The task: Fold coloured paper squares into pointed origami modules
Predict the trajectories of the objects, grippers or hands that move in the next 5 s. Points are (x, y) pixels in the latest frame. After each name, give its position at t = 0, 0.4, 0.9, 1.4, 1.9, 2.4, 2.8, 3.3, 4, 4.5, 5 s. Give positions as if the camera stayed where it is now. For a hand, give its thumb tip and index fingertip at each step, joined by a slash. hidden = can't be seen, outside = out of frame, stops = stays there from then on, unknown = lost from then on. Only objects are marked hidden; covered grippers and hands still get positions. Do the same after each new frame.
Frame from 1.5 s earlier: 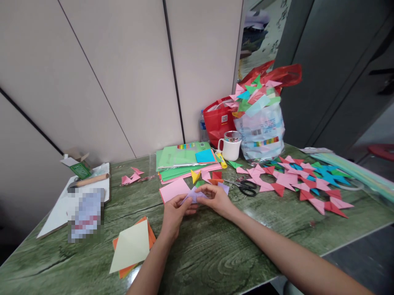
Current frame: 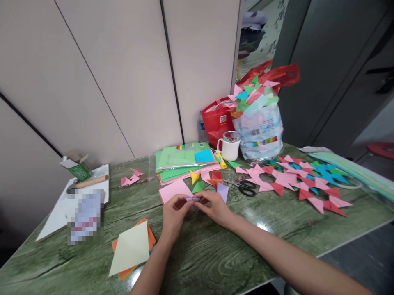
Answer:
lilac folded paper module: (192, 200) (193, 201) (192, 202) (190, 199) (189, 201) (187, 201) (204, 177) stops
left hand: (194, 202)/(191, 199) (192, 201)/(191, 198) (189, 198)/(187, 198) (193, 200)/(192, 207) (194, 201)/(193, 199) (190, 198)/(189, 198) (185, 203)/(178, 186) (176, 199)/(179, 194) (177, 199)/(183, 197) (184, 205)/(180, 195) (181, 200)/(181, 196)
right hand: (194, 203)/(192, 200) (194, 203)/(192, 202) (193, 203)/(193, 198) (193, 209)/(193, 201) (191, 210)/(197, 209) (189, 208)/(195, 215) (197, 193)/(194, 205) (194, 200)/(192, 195) (194, 207)/(190, 185) (198, 200)/(195, 184) (198, 201)/(193, 190)

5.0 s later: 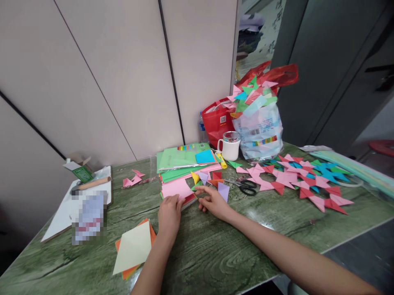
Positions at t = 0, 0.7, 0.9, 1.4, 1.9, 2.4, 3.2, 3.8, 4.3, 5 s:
left hand: (182, 199)/(182, 196) (181, 200)/(182, 198) (174, 202)/(176, 185) (180, 202)/(182, 189) (178, 201)/(179, 187) (175, 203)/(180, 183) (184, 204)/(184, 193) (177, 201)/(181, 191) (183, 205)/(184, 191) (176, 201)/(181, 185)

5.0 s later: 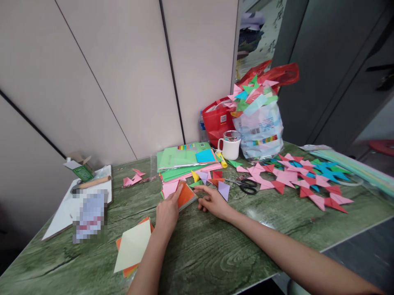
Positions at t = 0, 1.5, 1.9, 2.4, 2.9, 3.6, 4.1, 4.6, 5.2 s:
light blue paper square: hidden (186, 196) (186, 196) (187, 195) (186, 193) (187, 186) (196, 177) (190, 196) (188, 193)
left hand: (176, 200)/(181, 184) (178, 200)/(184, 183) (174, 201)/(184, 185) (182, 204)/(183, 188) (180, 201)/(182, 188) (173, 201)/(180, 187) (178, 201)/(185, 197) (183, 193)/(184, 196) (184, 198)/(182, 196)
right hand: (199, 201)/(193, 189) (199, 200)/(194, 189) (199, 200)/(194, 190) (199, 200)/(193, 189) (199, 197)/(194, 185) (202, 191)/(198, 186) (206, 185)/(204, 178) (200, 194)/(195, 192) (202, 191)/(201, 185)

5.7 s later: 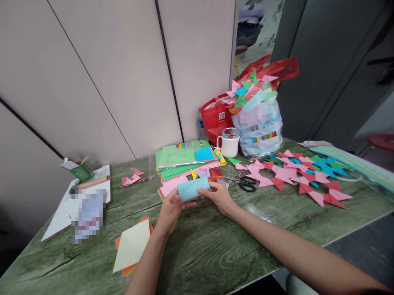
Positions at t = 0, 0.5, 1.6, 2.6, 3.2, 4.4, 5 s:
light blue paper square: (193, 189) (193, 194) (192, 197) (193, 198) (192, 197) (195, 206) (193, 201)
left hand: (184, 193)/(190, 187) (190, 197)/(186, 186) (187, 194)/(185, 189) (186, 194)/(186, 188) (182, 193)/(184, 191) (190, 200)/(193, 200) (188, 196)/(191, 198)
right hand: (197, 192)/(200, 192) (197, 195)/(199, 181) (196, 197)/(197, 188) (197, 193)/(197, 189) (198, 191)/(199, 187) (196, 197)/(196, 198) (197, 195)/(197, 194)

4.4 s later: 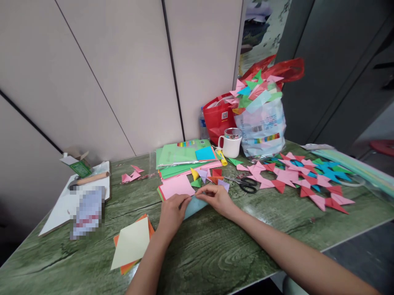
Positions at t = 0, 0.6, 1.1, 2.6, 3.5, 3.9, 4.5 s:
light blue paper square: (195, 206) (193, 200) (192, 202) (192, 198) (188, 194) (188, 194) (191, 197)
left hand: (190, 199)/(193, 199) (189, 196)/(191, 197) (189, 195)/(191, 196) (187, 194)/(189, 197) (182, 193)/(183, 191) (181, 192)/(182, 191) (186, 193)/(188, 194)
right hand: (196, 197)/(196, 197) (197, 195)/(198, 194) (198, 192)/(203, 193) (192, 202)/(199, 206) (189, 211)/(194, 214) (188, 210)/(195, 215) (195, 197)/(200, 198)

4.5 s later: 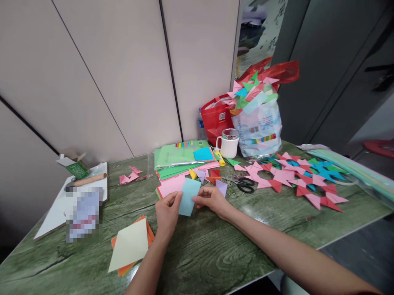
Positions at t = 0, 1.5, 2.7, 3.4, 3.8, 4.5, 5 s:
light blue paper square: (189, 197) (194, 202) (186, 210) (192, 210) (181, 199) (190, 200) (189, 196)
left hand: (184, 194)/(186, 195) (191, 196)/(191, 192) (189, 195)/(186, 199) (200, 211)/(196, 214) (189, 195)/(186, 192) (192, 196)/(193, 186) (189, 197)/(187, 192)
right hand: (193, 198)/(198, 199) (195, 192)/(198, 194) (191, 202)/(193, 204) (197, 192)/(199, 194) (191, 201)/(191, 195) (190, 208)/(189, 188) (196, 194)/(195, 188)

